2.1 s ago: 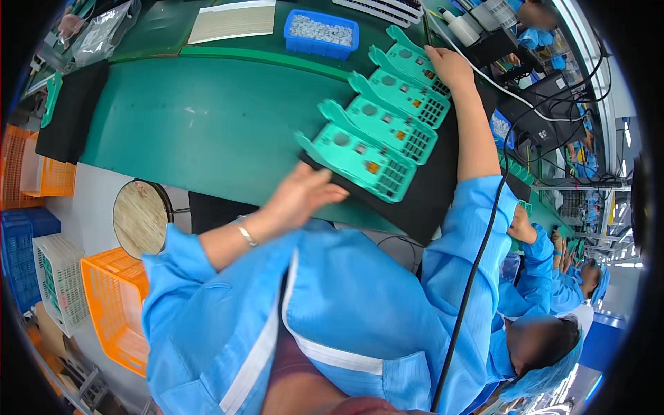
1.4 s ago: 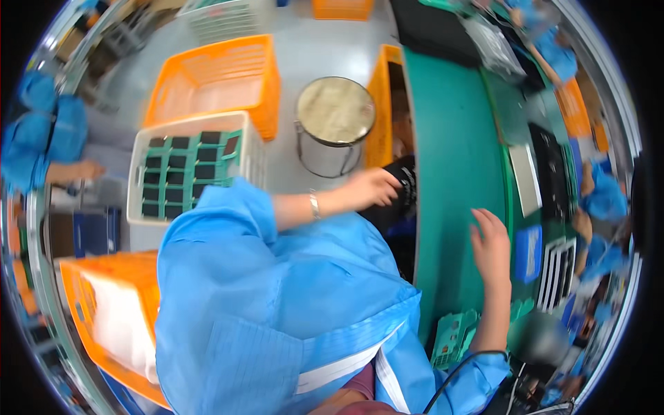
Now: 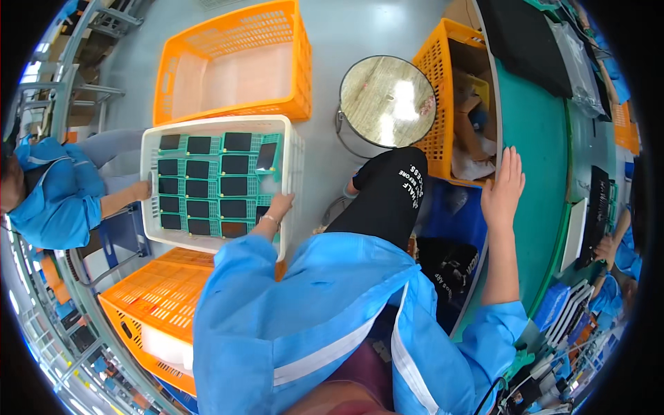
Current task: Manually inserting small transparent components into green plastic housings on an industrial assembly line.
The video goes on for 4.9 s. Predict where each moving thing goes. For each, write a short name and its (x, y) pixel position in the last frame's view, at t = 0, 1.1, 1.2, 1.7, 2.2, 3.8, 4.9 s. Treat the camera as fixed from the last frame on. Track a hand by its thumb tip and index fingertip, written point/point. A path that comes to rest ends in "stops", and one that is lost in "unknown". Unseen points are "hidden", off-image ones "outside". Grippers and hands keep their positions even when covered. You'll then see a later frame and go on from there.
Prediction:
white crate of green housings: (218, 189) (278, 218) (271, 220) (254, 183) (253, 179) (304, 304) (304, 304)
left hand: (294, 193)/(289, 198) (302, 192)/(301, 193) (297, 191)/(297, 195) (268, 131)/(268, 131) (268, 136)/(267, 130) (393, 359)/(400, 365) (435, 376)/(437, 376)
right hand: (495, 180)/(509, 150) (460, 207)/(470, 190) (458, 222)/(469, 207) (448, 253)/(459, 244) (446, 258)/(454, 249) (433, 305)/(447, 302) (431, 300)/(443, 300)

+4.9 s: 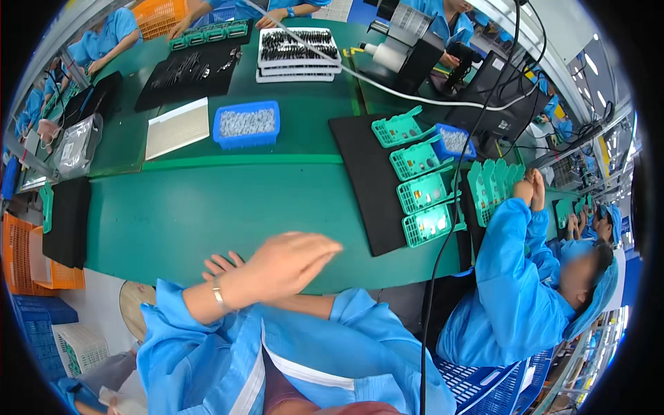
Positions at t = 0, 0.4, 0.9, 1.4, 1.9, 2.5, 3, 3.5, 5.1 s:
left hand: (329, 258)/(336, 250) (321, 259)/(328, 255) (219, 273)/(235, 209) unknown
right hand: (228, 278)/(210, 264) (229, 279)/(214, 262) (223, 285)/(209, 266) (226, 292)/(207, 273) (229, 291)/(212, 269) (231, 289)/(213, 268) (230, 291)/(214, 270) (247, 150)/(246, 144) (230, 141)/(227, 138)

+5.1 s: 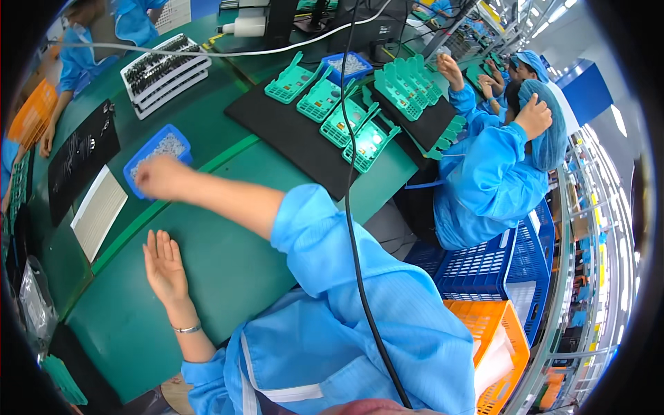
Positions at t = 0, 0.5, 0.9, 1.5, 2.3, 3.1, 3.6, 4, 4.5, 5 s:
handful of small transparent components: hidden hidden (175, 267) (171, 260) (167, 250) (175, 253) (178, 253) (162, 260) (178, 254) (177, 256)
left hand: (146, 248)/(153, 231) (146, 253)/(156, 236) (156, 250)/(158, 236) (156, 245)/(161, 233) (146, 243)/(162, 225) (162, 241)/(169, 226) (167, 241)/(170, 225) (151, 252)/(155, 241) (166, 248)/(174, 234) (163, 249)/(163, 236)
right hand: (148, 187)/(143, 187) (166, 261)/(160, 259) (169, 187)/(159, 175) (164, 164)/(164, 160) (158, 235)/(151, 230) (191, 211)/(189, 209) (181, 167)/(175, 161) (180, 236)/(175, 231) (184, 261)/(184, 257) (183, 240)/(180, 240)

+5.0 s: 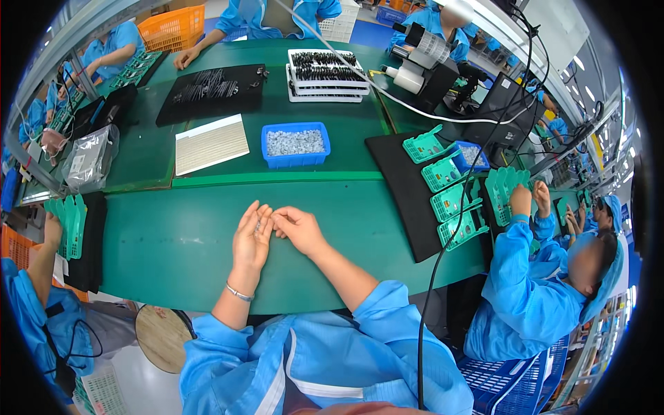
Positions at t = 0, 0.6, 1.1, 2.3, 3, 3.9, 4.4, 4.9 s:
small transparent component: hidden hidden hidden hidden (274, 213) (282, 212) (269, 247) (289, 214)
left hand: (253, 213)/(257, 203) (244, 210)/(248, 204) (246, 211)/(249, 209) (254, 209)/(258, 204) (266, 216)/(270, 214) (247, 208)/(255, 205) (254, 209)/(266, 206) (251, 208)/(263, 202)
right hand: (275, 217)/(272, 216) (275, 217)/(272, 218) (276, 217)/(272, 216) (276, 216)/(273, 217) (278, 216)/(276, 215) (286, 215)/(284, 215) (273, 248)/(272, 247) (294, 213)/(289, 215)

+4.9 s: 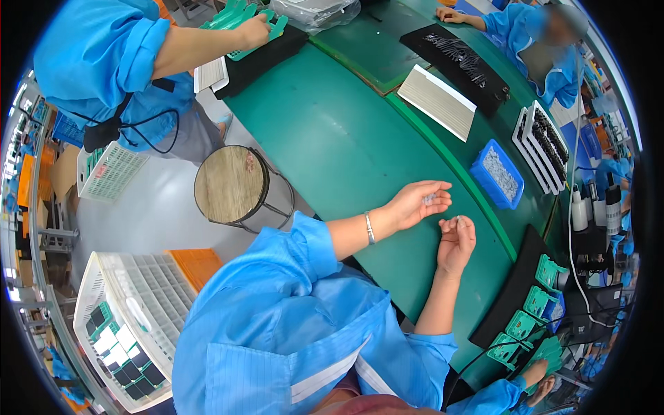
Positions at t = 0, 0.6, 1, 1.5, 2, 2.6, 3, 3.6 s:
small transparent component: (458, 218) (440, 213) (439, 213) (437, 213) (437, 212) (436, 212) (431, 209) (441, 215)
left hand: (439, 184)/(448, 188) (436, 184)/(444, 182) (437, 186)/(446, 180) (432, 179)/(441, 180) (435, 181)/(439, 184) (438, 188)/(442, 186) (432, 184)/(436, 181) (443, 188)/(448, 187)
right hand: (461, 222)/(457, 219) (444, 217)/(441, 214) (441, 216)/(440, 215) (440, 216)/(438, 215) (440, 216)/(438, 214) (440, 216)/(438, 214) (436, 215)/(433, 213) (444, 217)/(442, 215)

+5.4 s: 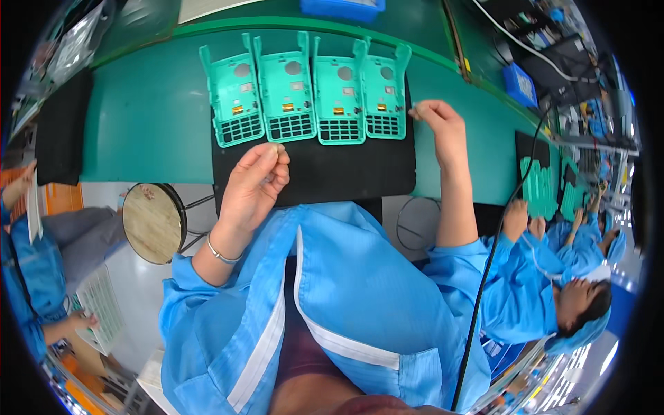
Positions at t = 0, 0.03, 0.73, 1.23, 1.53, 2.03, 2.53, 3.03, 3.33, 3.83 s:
handful of small transparent components: hidden hidden hidden hidden hidden hidden (278, 154) (266, 154) (258, 154) hidden
small transparent component: (412, 111) (416, 107) (361, 88) (360, 88) hidden hidden hidden hidden hidden hidden
small transparent component: hidden hidden hidden (300, 131) (293, 114) (305, 121) (322, 92) (321, 91) stops
left hand: (270, 153)/(281, 148) (270, 151)/(280, 146) (280, 148)/(283, 141) (287, 134)/(292, 127) (283, 120)/(290, 115) (290, 122)/(297, 119) (278, 125)/(293, 115) (261, 127)/(272, 125) (258, 128)/(267, 118) (250, 120)/(260, 115)
right hand: (422, 105)/(418, 106) (422, 105)/(419, 106) (369, 82)/(370, 86) (368, 91)/(368, 93) (378, 103)/(364, 88) (316, 119)/(316, 116) (329, 91)/(330, 93) (327, 88)/(330, 88) (327, 91)/(332, 94) (321, 88)/(325, 84)

